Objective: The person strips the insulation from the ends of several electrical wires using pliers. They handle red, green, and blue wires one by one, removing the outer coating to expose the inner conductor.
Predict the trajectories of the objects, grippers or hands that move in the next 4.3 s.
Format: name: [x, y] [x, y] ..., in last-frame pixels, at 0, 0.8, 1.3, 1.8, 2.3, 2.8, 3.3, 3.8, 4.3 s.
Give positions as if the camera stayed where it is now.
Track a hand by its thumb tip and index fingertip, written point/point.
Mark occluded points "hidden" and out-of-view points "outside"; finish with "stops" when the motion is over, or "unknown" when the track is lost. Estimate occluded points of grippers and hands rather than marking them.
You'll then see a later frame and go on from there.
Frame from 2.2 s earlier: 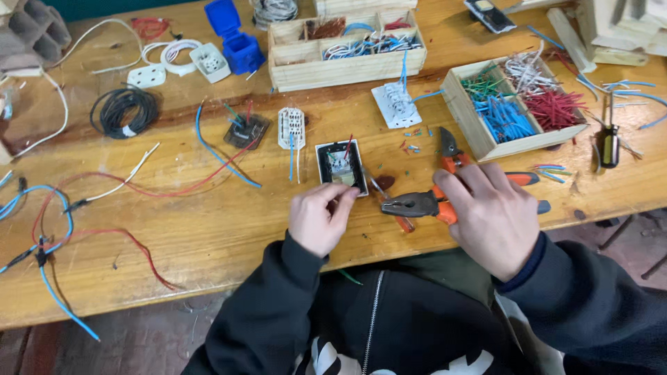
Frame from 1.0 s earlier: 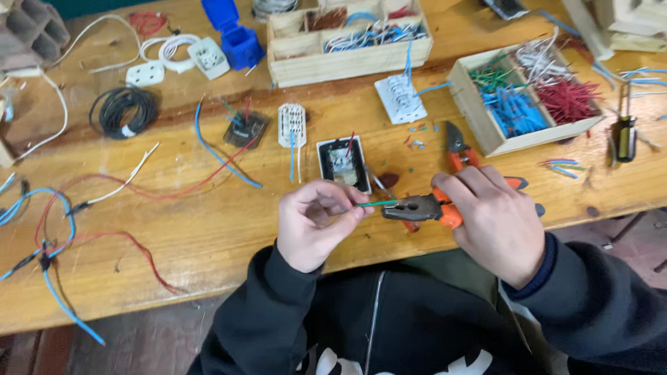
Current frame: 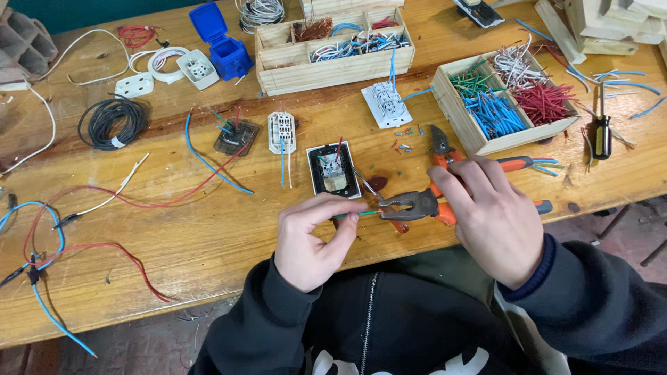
short green wire: [356, 215] [338, 223] [356, 221] [359, 220] [354, 221] [346, 223] [339, 224] [348, 224] [350, 224]
left hand: [353, 212]/[366, 208] [367, 216]/[374, 222] [369, 225]/[368, 215] [364, 224]/[367, 215] [361, 223]/[363, 216] stops
right hand: [461, 200]/[435, 173] [457, 196]/[437, 179] [454, 197]/[437, 182] [457, 196]/[439, 179] [455, 194]/[440, 181] [460, 200]/[438, 181] [452, 197]/[436, 178] [451, 200]/[434, 181] [455, 199]/[435, 187]

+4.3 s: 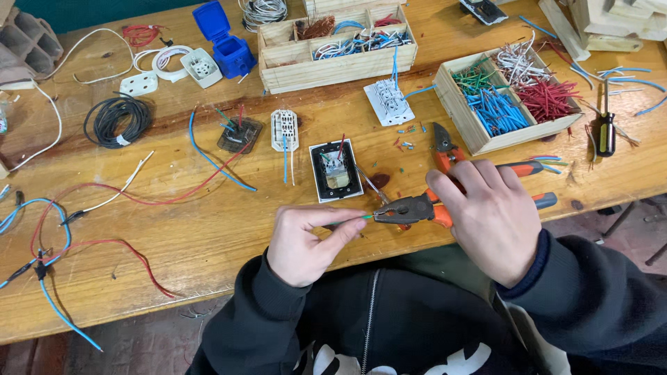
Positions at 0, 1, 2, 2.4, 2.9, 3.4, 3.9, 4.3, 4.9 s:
orange and gray combination pliers: [438, 206] [438, 208] [447, 178] [410, 168] stops
short green wire: [352, 219] [355, 218] [344, 213] [351, 208] [351, 210] [363, 208] [378, 197] [355, 204] [233, 206]
left hand: [364, 222]/[365, 215] [359, 222]/[361, 213] [359, 212]/[357, 208] [363, 206]/[361, 199] [365, 206]/[363, 199] [370, 208]/[368, 198] [356, 204]/[361, 200] [335, 218]/[335, 209] [203, 228]/[189, 214]
right hand: [457, 195]/[438, 182] [450, 201]/[439, 191] [427, 189]/[440, 163] [399, 184]/[413, 156] [398, 174]/[411, 147] [386, 200]/[379, 204] [405, 179]/[399, 187] [383, 194]/[378, 197] [253, 207]/[258, 207]

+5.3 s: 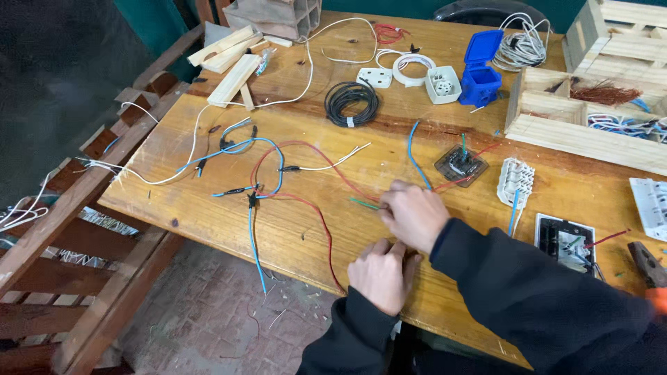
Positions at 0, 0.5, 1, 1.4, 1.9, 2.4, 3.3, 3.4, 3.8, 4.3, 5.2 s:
blue wire with black taped end: [253, 245] [253, 245] [253, 245] [253, 245] [253, 245] [253, 245] [253, 245] [253, 245] [246, 243] [275, 269] outside
left hand: [417, 258]/[402, 256] [418, 257]/[403, 242] [433, 272]/[415, 250] [491, 314]/[479, 276] [570, 349]/[558, 314] [550, 336]/[525, 307] [250, 268]/[239, 257] [250, 268]/[229, 257] [251, 269]/[244, 257] [277, 286]/[284, 273] outside
right hand: [388, 211]/[389, 215] [403, 212]/[405, 215] [452, 284]/[469, 277] [512, 338]/[532, 333] [596, 366]/[605, 366] [602, 358]/[606, 349] [402, 339]/[403, 320] [379, 333]/[380, 315] [325, 316]/[318, 301] [330, 316]/[319, 280] outside

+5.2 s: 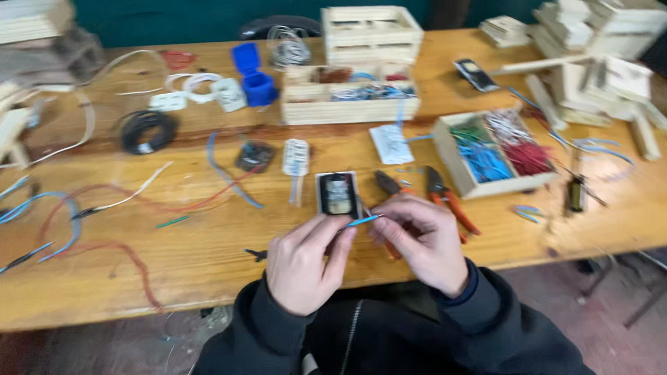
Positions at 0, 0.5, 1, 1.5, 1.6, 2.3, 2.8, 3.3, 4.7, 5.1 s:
orange and gray combination pliers: [401, 196] [407, 205] [409, 195] [402, 225] [395, 234] [392, 232] [393, 236] [398, 236] [408, 209] [408, 209]
blue wire with black taped end: [352, 223] [356, 220] [361, 216] [356, 212] [356, 211] [355, 212] [360, 214] [356, 218] [372, 224] [376, 227]
left hand: [351, 231]/[353, 223] [355, 226]/[350, 236] [359, 220]/[358, 222] [354, 216]/[354, 219] [353, 213]/[354, 216] [353, 216]/[361, 208] [358, 218]/[365, 209] [354, 224]/[360, 215] [373, 227]/[371, 228] [376, 232]/[373, 231]
right hand: [378, 222]/[371, 217] [404, 229]/[418, 216] [407, 199]/[414, 216] [387, 247]/[381, 244] [381, 255]/[388, 257] [382, 244]/[392, 248] [374, 253]/[394, 246] [374, 245]/[399, 246] [425, 208]/[437, 199] [438, 220]/[454, 203]

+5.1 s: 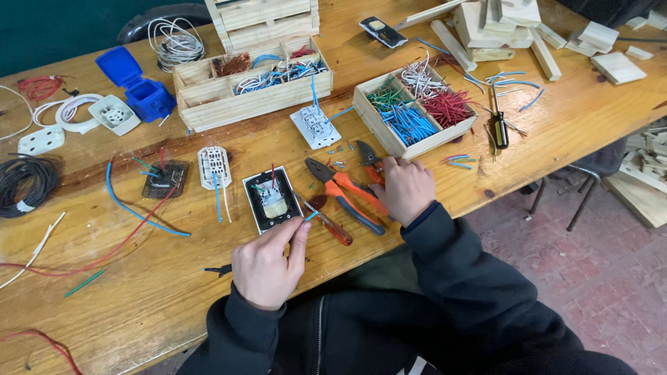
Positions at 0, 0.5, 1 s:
blue wire with black taped end: [307, 219] [299, 216] [293, 214]
orange-handled pruning shears: [376, 173] [350, 170] [336, 182]
left hand: [306, 225]/[304, 224] [298, 222]/[299, 219] [292, 219]/[295, 217]
right hand: [376, 190]/[388, 169] [356, 170]/[356, 148] [362, 180]/[347, 145]

